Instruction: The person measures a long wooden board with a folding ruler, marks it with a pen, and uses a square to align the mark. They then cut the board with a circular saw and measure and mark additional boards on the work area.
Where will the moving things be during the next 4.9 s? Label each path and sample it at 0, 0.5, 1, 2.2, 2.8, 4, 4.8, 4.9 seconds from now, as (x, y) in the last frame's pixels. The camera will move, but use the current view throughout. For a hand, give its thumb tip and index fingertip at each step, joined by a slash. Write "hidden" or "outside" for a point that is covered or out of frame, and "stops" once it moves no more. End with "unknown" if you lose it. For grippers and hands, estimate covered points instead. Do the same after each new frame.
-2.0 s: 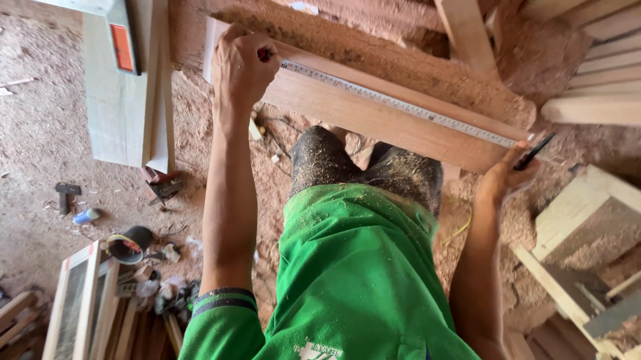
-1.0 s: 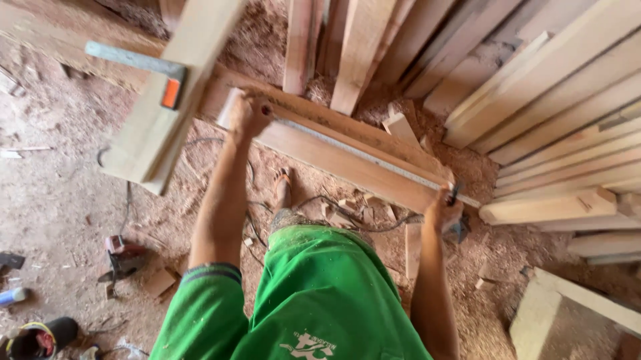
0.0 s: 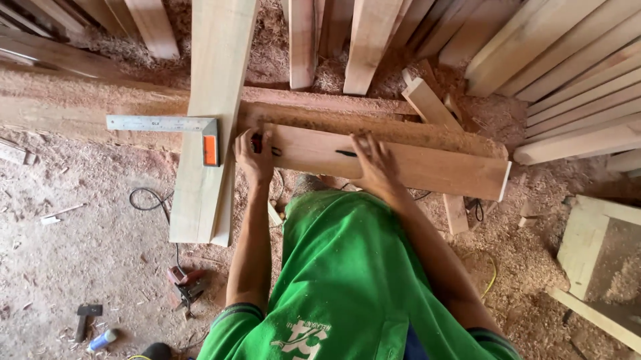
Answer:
black pen: (349, 153) (403, 153) (365, 191) (365, 182) (380, 189) (450, 220) (502, 242) (507, 241)
metal try square with orange handle: (180, 125) (178, 127) (294, 123) (357, 148) (357, 147) (452, 169) (521, 201) (530, 202)
reddish-brown wooden board: (386, 163) (406, 164) (416, 165) (416, 165) (416, 165) (410, 168) (444, 143) (443, 143)
left hand: (267, 133)/(256, 128) (219, 127)/(193, 133) (310, 161)/(301, 150) (319, 201)/(342, 179) (318, 207)/(348, 181) (299, 160)/(324, 150) (320, 136)/(322, 120) (321, 131)/(321, 117)
right hand: (348, 182)/(354, 134) (390, 171)/(406, 147) (364, 197)/(367, 187) (344, 186)/(338, 188) (370, 184)/(367, 193) (443, 206)/(436, 212) (490, 231)/(485, 231) (497, 230)/(492, 230)

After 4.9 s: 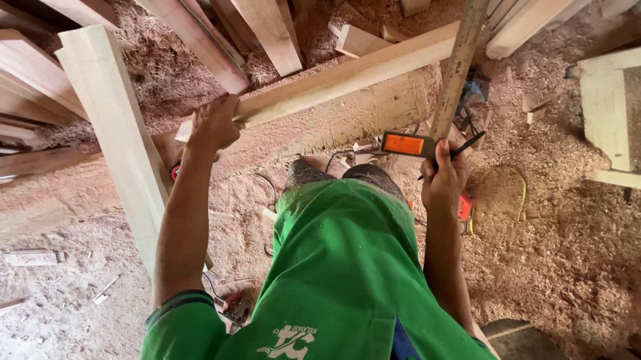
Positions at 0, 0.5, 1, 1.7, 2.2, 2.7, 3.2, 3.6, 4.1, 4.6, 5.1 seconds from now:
red and black tape measure: (175, 172) (175, 172) (175, 172) (175, 172) (175, 172) (175, 172) (175, 172) (175, 172) (175, 172) (144, 164) (199, 129)
black pen: (461, 150) (475, 141) (401, 117) (234, 132) (180, 134) (368, 107) (381, 136) (361, 92) (226, 178) (228, 156) (231, 121)
metal try square with orange handle: (450, 100) (465, 85) (355, 82) (181, 140) (157, 159) (135, 152) (135, 152) (136, 153) (121, 166) (138, 206) (148, 165)
reddish-brown wooden board: (330, 83) (330, 117) (299, 125) stops
pale wooden board: (128, 150) (128, 150) (142, 154) (114, 196) (155, 187) (278, 142) (367, 131) (347, 116) (338, 123) stops
left hand: (242, 124)/(236, 111) (279, 159)/(269, 122) (164, 166)/(122, 168) (163, 237)/(133, 244) (222, 257)/(186, 257) (264, 213)/(237, 182) (295, 157)/(290, 146) (192, 163)/(162, 161) (166, 170)/(155, 171) (191, 211)/(175, 211) (198, 158)/(189, 161)
right hand: (446, 143)/(443, 145) (460, 137)/(460, 139) (385, 123)/(386, 124) (230, 146)/(232, 148) (170, 139)/(187, 142) (344, 101)/(352, 98) (384, 133)/(371, 116) (356, 108)/(357, 86) (229, 167)/(210, 159) (131, 163)/(142, 160) (209, 150)/(190, 121)

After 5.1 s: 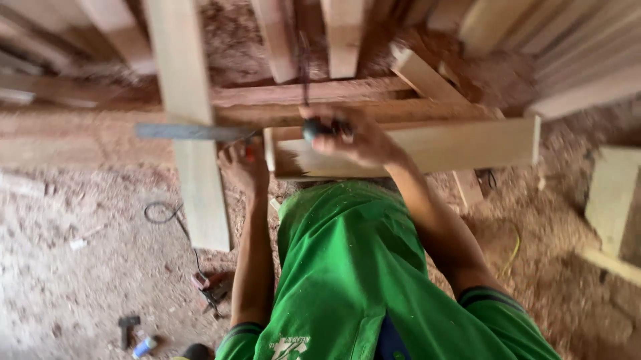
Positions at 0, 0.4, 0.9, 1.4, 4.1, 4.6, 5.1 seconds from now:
red and black tape measure: (317, 129) (358, 199) (341, 199) (328, 176) (436, 159) (435, 162) (391, 166)
black pen: (343, 128) (437, 152) (519, 174) (578, 159) (558, 161) (556, 162) (555, 157)
metal try square with orange handle: (208, 133) (227, 148) (227, 148) (227, 148) hidden hidden hidden
left hand: (258, 140)/(248, 140) (364, 203)/(356, 181) (328, 200)/(322, 197) (274, 186)/(274, 185) unknown
right hand: (316, 150)/(301, 116) (356, 212)/(351, 190) (493, 181)/(496, 164) (557, 148)/(539, 148) (537, 155)/(528, 163) (535, 156)/(526, 163) (537, 154)/(537, 157)

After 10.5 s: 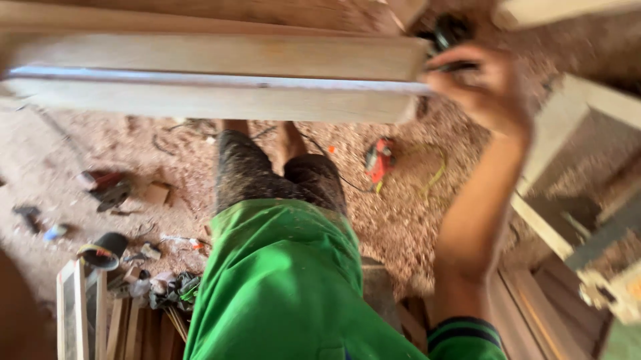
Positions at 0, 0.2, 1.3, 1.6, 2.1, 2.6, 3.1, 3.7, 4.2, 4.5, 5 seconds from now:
red and black tape measure: (200, 80) outside (0, 58) outside (17, 60) (24, 59) (8, 56) (13, 48) outside (0, 63) outside
black pen: (453, 67) (547, 45) (173, 57) (181, 58) (182, 60) (183, 60) (199, 44) (323, 124) (271, 129) (226, 122) outside
left hand: (37, 75)/(27, 69) (6, 75)/outside (25, 65)/(15, 60) (17, 61)/(12, 65) (42, 65)/(19, 46) (37, 61)/(30, 55) (26, 61)/(19, 59) (14, 29)/(21, 34) (15, 35)/(5, 37) outside outside
right hand: (431, 81)/(434, 68) (530, 20)/(523, 36) (129, 65)/(134, 63) (139, 64)/(144, 61) (143, 63)/(143, 60) (142, 64)/(143, 58) (152, 42)/(156, 47) (285, 109)/(284, 111) (237, 113)/(231, 112) (184, 100)/(182, 97) outside

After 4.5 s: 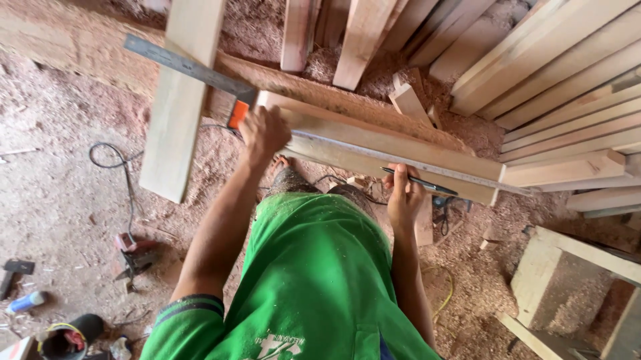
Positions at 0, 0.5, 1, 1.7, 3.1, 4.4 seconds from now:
red and black tape measure: (280, 131) (217, 153) (221, 180) (230, 105) (225, 106) (225, 106)
black pen: (421, 182) (373, 166) (209, 89) (365, 166) (372, 212) (344, 184)
metal try square with orange handle: (205, 76) (205, 76) (186, 67) (377, 118) (323, 156) (329, 154)
left hand: (278, 113)/(272, 113) (229, 151)/(226, 150) (218, 169)/(227, 166) (240, 110)/(229, 84) (326, 125)/(323, 108) (330, 126)/(329, 106)
right hand: (401, 167)/(391, 167) (346, 138)/(336, 131) (214, 95)/(218, 65) (361, 142)/(369, 134) (366, 208)/(354, 204) (342, 165)/(339, 180)

